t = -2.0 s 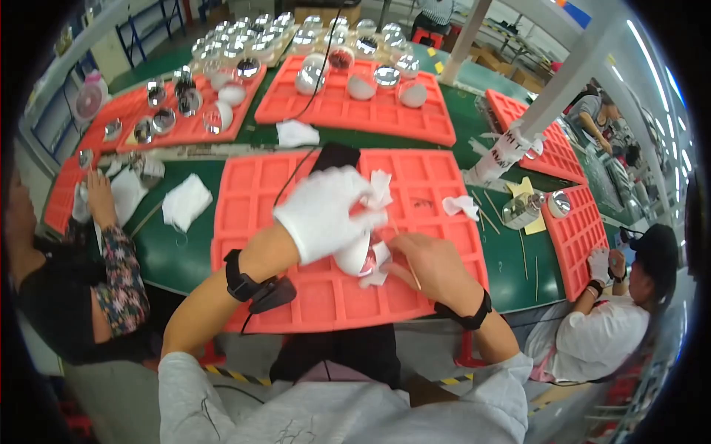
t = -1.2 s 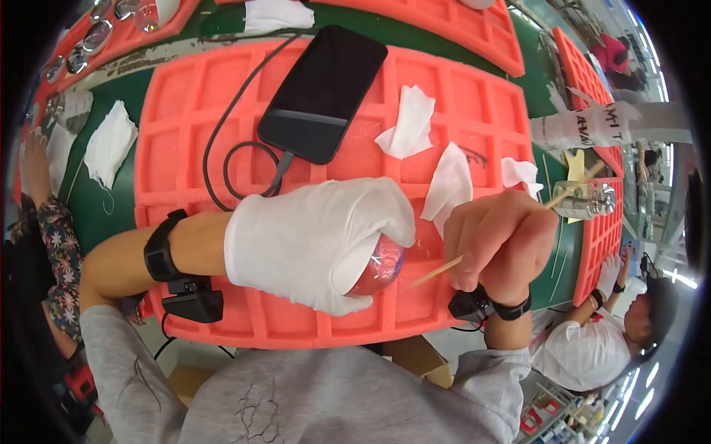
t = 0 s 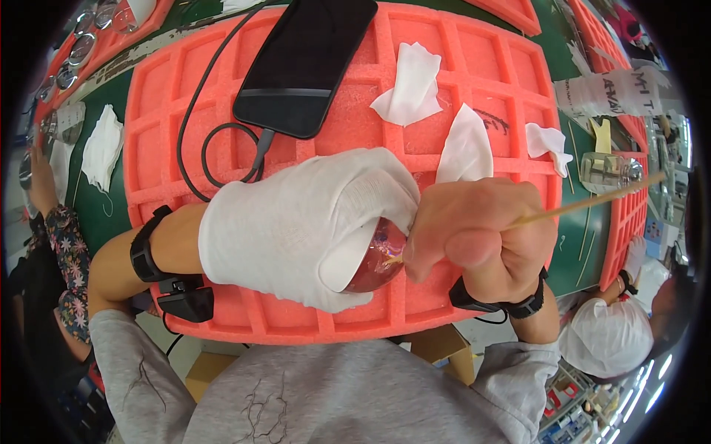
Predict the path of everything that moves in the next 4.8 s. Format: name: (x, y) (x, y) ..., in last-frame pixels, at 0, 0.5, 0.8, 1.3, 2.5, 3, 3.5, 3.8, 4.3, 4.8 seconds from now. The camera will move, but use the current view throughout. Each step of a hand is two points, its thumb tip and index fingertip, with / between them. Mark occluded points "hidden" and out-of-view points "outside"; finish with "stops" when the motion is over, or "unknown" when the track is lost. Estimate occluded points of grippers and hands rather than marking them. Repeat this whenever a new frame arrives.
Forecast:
white and clear plastic globe: (366, 256) (370, 256) (370, 258) (370, 258) (376, 250) (379, 253) (382, 261) (385, 270) (393, 281) (392, 281)
thin wooden stick: (528, 219) (526, 208) (531, 236) (536, 247) (558, 183) (499, 129) (488, 341) (490, 352) (497, 353) (508, 357)
left hand: (366, 291)/(407, 235) (366, 292)/(400, 244) (370, 292)/(402, 243) (369, 291)/(399, 246) (363, 281)/(407, 225) (359, 278)/(402, 225) (368, 273)/(404, 236) (377, 276)/(405, 256) stops
right hand: (471, 246)/(428, 245) (459, 265)/(425, 248) (442, 271)/(423, 255) (481, 260)/(436, 247) (571, 154)/(535, 58) (471, 136)/(464, 141) (406, 313)/(431, 276) (396, 303)/(428, 265) (402, 292)/(440, 265) (401, 293)/(434, 276)

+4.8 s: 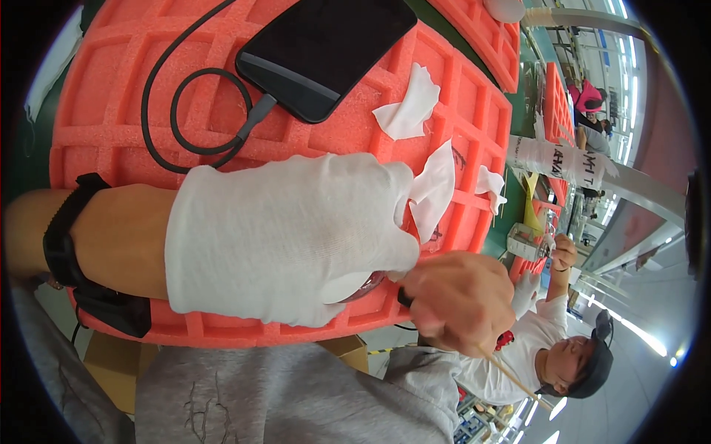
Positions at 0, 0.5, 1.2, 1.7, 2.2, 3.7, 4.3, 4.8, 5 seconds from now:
white and clear plastic globe: (354, 286) (350, 281) (347, 278) (348, 279) (350, 284) (335, 244) stops
thin wooden stick: (483, 353) (457, 380) (488, 370) (469, 380) hidden (483, 296) (470, 279) (425, 262) hidden
white cleaning cloth: (432, 190) (432, 190) (432, 190) (432, 190) (432, 190) (426, 232) (493, 174) (394, 245) (409, 282)
left hand: (333, 280)/(367, 268) (334, 279)/(369, 268) (332, 281)/(366, 269) (337, 280)/(368, 269) (334, 282)/(368, 267) (412, 308)/(456, 196) (521, 248)/(552, 136) (397, 313)/(478, 290) (371, 321)/(450, 354)
right hand: (379, 300)/(415, 287) (365, 333)/(395, 299) (369, 302)/(395, 295) (354, 321)/(389, 302) (382, 300)/(410, 294) (453, 260)/(468, 253) (485, 265)/(533, 205) (432, 278)/(425, 235) (432, 280)/(418, 255)

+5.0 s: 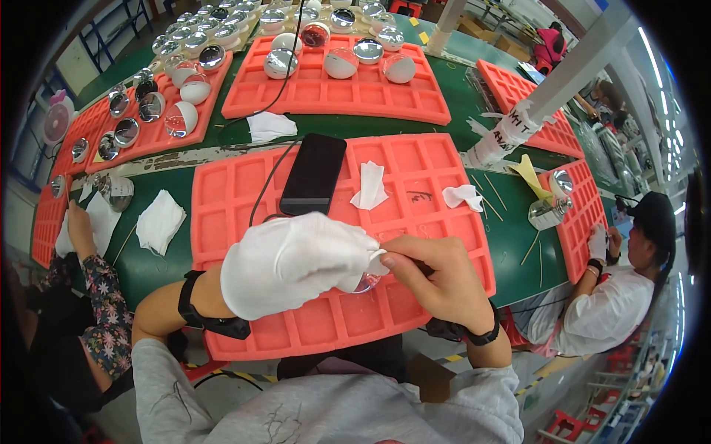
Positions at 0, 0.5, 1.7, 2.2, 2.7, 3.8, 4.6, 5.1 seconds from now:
white cleaning cloth: (377, 261) (389, 247) hidden hidden hidden hidden hidden hidden
left hand: (343, 268)/(359, 259) (336, 291)/(368, 283) (358, 272)/(370, 254) (318, 196)/(316, 170) (302, 181)/(299, 150) (304, 186)/(299, 145) (307, 187)/(301, 151) (308, 186)/(302, 151)
right hand: (392, 257)/(379, 249) (400, 268)/(393, 203) (579, 215)/(577, 217) (570, 218)/(573, 221) (570, 217)/(575, 219) (573, 215)/(577, 219) (576, 219)/(578, 219) (577, 222)/(578, 224)

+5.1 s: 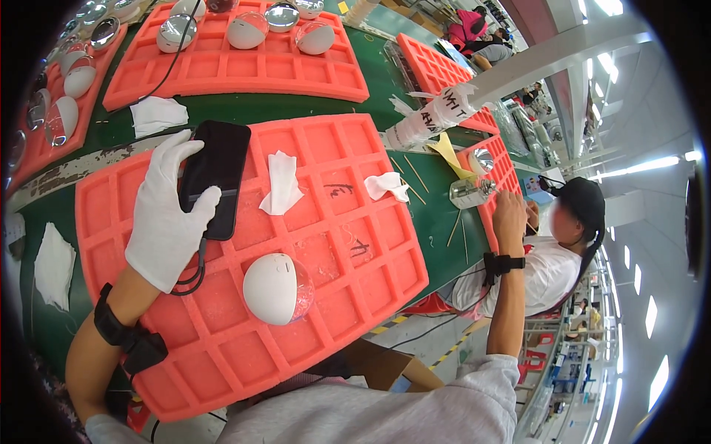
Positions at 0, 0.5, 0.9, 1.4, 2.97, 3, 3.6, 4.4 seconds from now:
white and clear plastic globe: (278, 289) (278, 289) (278, 289) (278, 289) (285, 306) stops

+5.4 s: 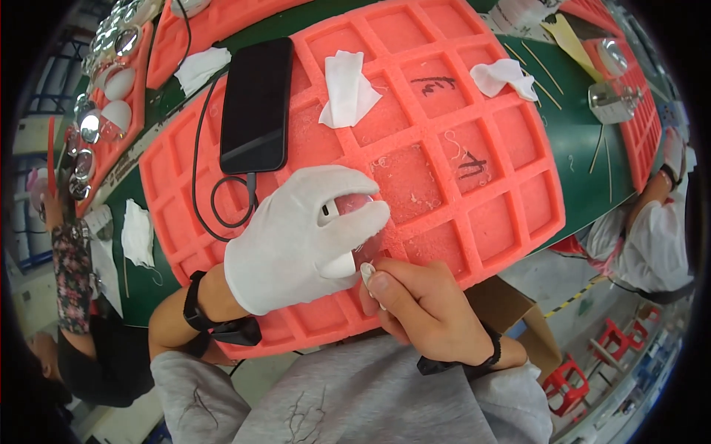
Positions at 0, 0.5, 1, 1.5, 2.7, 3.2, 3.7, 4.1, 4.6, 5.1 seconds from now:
white and clear plastic globe: (351, 233) (347, 236) (345, 235) (346, 239) (348, 237) (346, 233) (347, 240) (347, 237) (342, 253) (341, 241)
white cleaning cloth: (368, 273) (364, 268) (366, 268) (371, 256) (376, 263) (374, 262) (373, 260) (366, 262) (461, 318) (422, 226)
left hand: (351, 268)/(381, 214) (347, 261)/(382, 218) (354, 271)/(385, 222) (353, 262)/(387, 220) (345, 256)/(381, 218) (346, 257)/(383, 218) (346, 257)/(382, 221) (347, 260)/(383, 224) (366, 262)/(385, 218) (372, 263)/(377, 211)
right hand: (378, 273)/(374, 305) (375, 271)/(375, 304) (375, 269)/(376, 306) (380, 257)/(387, 304) (380, 251)/(395, 303) unknown

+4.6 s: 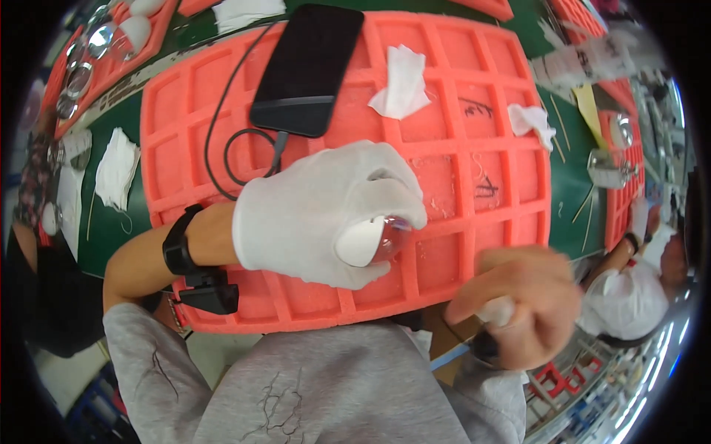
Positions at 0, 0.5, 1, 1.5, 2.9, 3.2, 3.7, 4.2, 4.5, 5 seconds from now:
white and clear plastic globe: (371, 240) (382, 229) (389, 236) (388, 239) (406, 233) (386, 238) (382, 239) (378, 238) (383, 238) (382, 233)
white cleaning cloth: (495, 312) (452, 230) (416, 244) (417, 241) (435, 240) (406, 252) (398, 261) (404, 243) (451, 244) (450, 247)
left hand: (376, 253)/(416, 215) (386, 255)/(405, 207) (386, 256)/(409, 204) (384, 258)/(405, 215) (398, 249)/(414, 212) (383, 260)/(403, 214) stops
right hand: (497, 284)/(459, 297) (436, 231)/(443, 219) (420, 246)/(440, 230) (422, 241)/(444, 226) (432, 245)/(454, 233) (414, 241)/(435, 230) (416, 243)/(443, 234) (414, 248)/(438, 242) (414, 248)/(439, 242) (415, 237)/(437, 233)

